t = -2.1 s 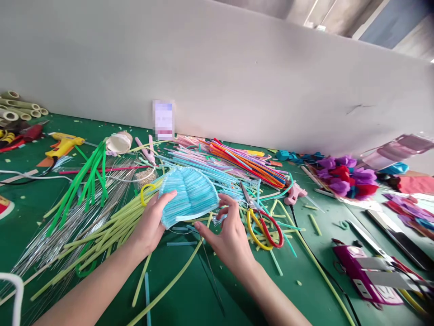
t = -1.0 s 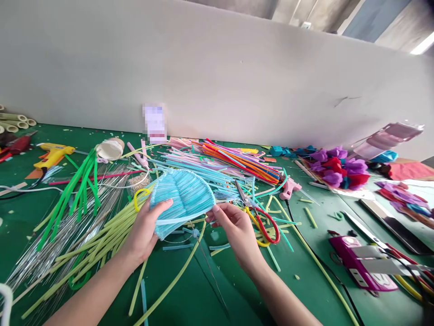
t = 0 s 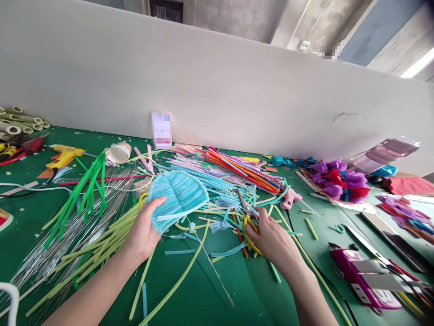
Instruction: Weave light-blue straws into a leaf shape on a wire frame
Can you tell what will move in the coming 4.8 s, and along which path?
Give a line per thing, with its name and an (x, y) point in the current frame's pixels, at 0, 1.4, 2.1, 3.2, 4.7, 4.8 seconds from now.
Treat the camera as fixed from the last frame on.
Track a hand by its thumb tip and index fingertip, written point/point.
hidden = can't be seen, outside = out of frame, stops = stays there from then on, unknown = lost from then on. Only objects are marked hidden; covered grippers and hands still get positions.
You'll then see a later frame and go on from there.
red-and-yellow-handled scissors: (251, 218) (234, 218) (233, 216) (229, 213) stops
left hand: (166, 198)/(168, 191) (166, 197)/(168, 187) (173, 206)/(172, 190) (174, 208)/(171, 193) (180, 208)/(177, 192) (179, 208)/(177, 192)
right hand: (251, 223)/(256, 213) (233, 228)/(236, 210) (231, 222)/(232, 207) (229, 217)/(229, 206) (227, 217)/(237, 213) (228, 218)/(236, 214)

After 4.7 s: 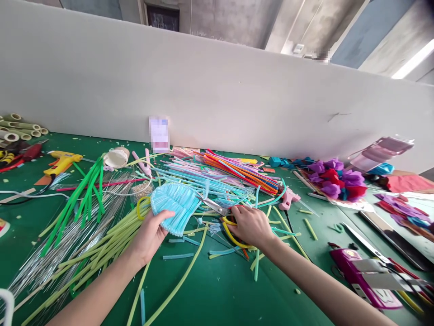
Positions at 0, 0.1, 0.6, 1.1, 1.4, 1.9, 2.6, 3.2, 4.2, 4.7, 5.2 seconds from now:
light-blue woven leaf on wire frame: (174, 206) (174, 206) (176, 204) (181, 210) (184, 214) (186, 217) (190, 222) (233, 193) (241, 191) (248, 188) (256, 187)
red-and-yellow-handled scissors: (227, 216) (227, 216) (238, 204) stops
bunch of light-blue pipe cleaners: (197, 178) (197, 178) (197, 178) (197, 178) (197, 178) (197, 178) (197, 178) (197, 178) (205, 177) (197, 172) (167, 139)
left hand: (177, 211)/(175, 195) (177, 211)/(175, 195) (172, 208)/(172, 197) (175, 210)/(175, 201) (177, 212)/(179, 200) (180, 216)/(182, 203) (186, 214)/(190, 209) (176, 169)/(171, 171) (188, 180)/(188, 177) (188, 174)/(192, 176) (155, 144)/(158, 145)
right hand: (225, 219)/(235, 215) (226, 220)/(234, 216) (241, 210)/(247, 213) (217, 210)/(215, 221) (219, 212)/(218, 224) (218, 214)/(218, 224) (209, 222)/(206, 226) (246, 202)/(245, 201) (253, 199)/(252, 199) (260, 197)/(260, 198) (267, 196)/(267, 195)

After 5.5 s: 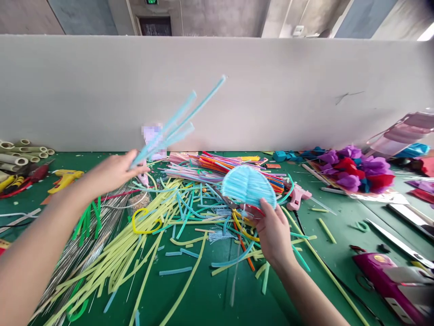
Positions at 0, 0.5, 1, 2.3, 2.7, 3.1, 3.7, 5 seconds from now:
light-blue woven leaf on wire frame: (248, 187) (218, 206) stops
bunch of light-blue pipe cleaners: (153, 145) (167, 178) (208, 212) (157, 185) (161, 186) (173, 193) (188, 205) (163, 202)
left hand: (147, 167)/(139, 166) (174, 180)/(173, 185) (199, 219)/(200, 216) (164, 186)/(160, 181) (166, 188)/(163, 183) (174, 196)/(177, 189) (202, 211)/(191, 201) (203, 200)/(200, 194)
right hand: (260, 198)/(260, 196) (238, 209)/(248, 192) (243, 207)/(233, 207) (235, 227)/(231, 226) (237, 223)/(234, 224) (246, 203)/(253, 190) (248, 202)/(241, 200) (256, 200)/(248, 204)

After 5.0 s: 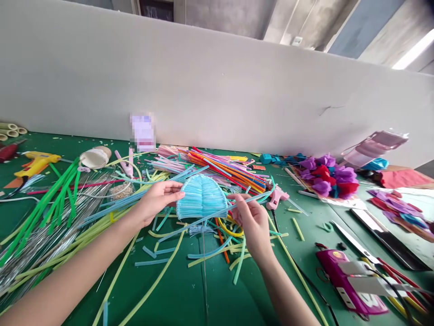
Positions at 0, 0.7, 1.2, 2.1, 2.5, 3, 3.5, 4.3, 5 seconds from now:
single long light-blue pipe cleaner: (234, 207) (246, 210) (237, 211) (254, 205) (257, 209) (270, 213) (248, 208) (249, 210) (244, 226)
left hand: (187, 193)/(185, 187) (158, 212)/(162, 204) (167, 232)/(169, 239) (182, 238)/(188, 236) (183, 233)/(183, 237) (182, 232)/(186, 234) (185, 232)/(188, 233) (183, 231)/(183, 237) (167, 233)/(176, 239)
right hand: (237, 196)/(229, 200) (270, 193)/(259, 206) (256, 197)/(244, 209) (207, 219)/(206, 224) (209, 219)/(209, 225) (208, 222)/(209, 227) (208, 219)/(207, 227) (207, 220)/(207, 226) (201, 233)/(201, 233)

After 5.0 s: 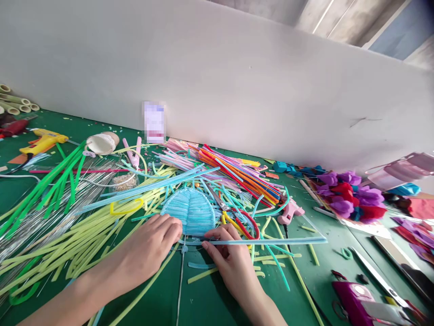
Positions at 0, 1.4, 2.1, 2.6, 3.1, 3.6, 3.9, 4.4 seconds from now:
single long light-blue pipe cleaner: (256, 242) (225, 253) (224, 226) (213, 226) (203, 212) (198, 211) (154, 245) (125, 230)
left hand: (169, 236)/(178, 244) (150, 236)/(149, 236) (179, 236)/(184, 238) (180, 238)/(187, 238) (179, 239)/(180, 245) (179, 239)/(188, 230) (182, 241)/(183, 242) (161, 231)/(156, 237)
right hand: (206, 241)/(205, 241) (185, 245)/(187, 248) (184, 240)/(189, 244) (188, 241)/(185, 240) (194, 237)/(191, 246) (189, 240)/(184, 245) (185, 239)/(186, 242) (209, 229)/(209, 233)

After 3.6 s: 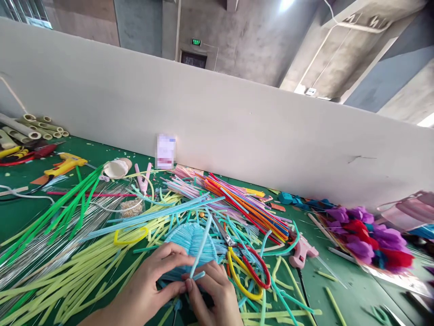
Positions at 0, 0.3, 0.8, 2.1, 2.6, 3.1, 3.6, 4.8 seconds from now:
light-blue woven leaf on wire frame: (191, 245) (190, 246) (192, 246) (180, 233) (184, 239) (183, 240) (179, 237) (178, 236)
single long light-blue pipe cleaner: (202, 244) (154, 285) (128, 263) (110, 260) (118, 254) (123, 250) (118, 249) (102, 240)
left hand: (181, 279)/(192, 268) (185, 281)/(186, 283) (164, 267)/(158, 274) (174, 254)/(180, 249) (177, 259)/(182, 263) (176, 259)/(179, 269) (177, 258)/(181, 246) (180, 265)/(176, 253)
right hand: (192, 281)/(186, 287) (188, 278)/(188, 283) (214, 267)/(214, 273) (205, 276)/(202, 277) (198, 286)/(192, 291) (209, 278)/(218, 257) (207, 270)/(208, 287) (202, 277)/(207, 286)

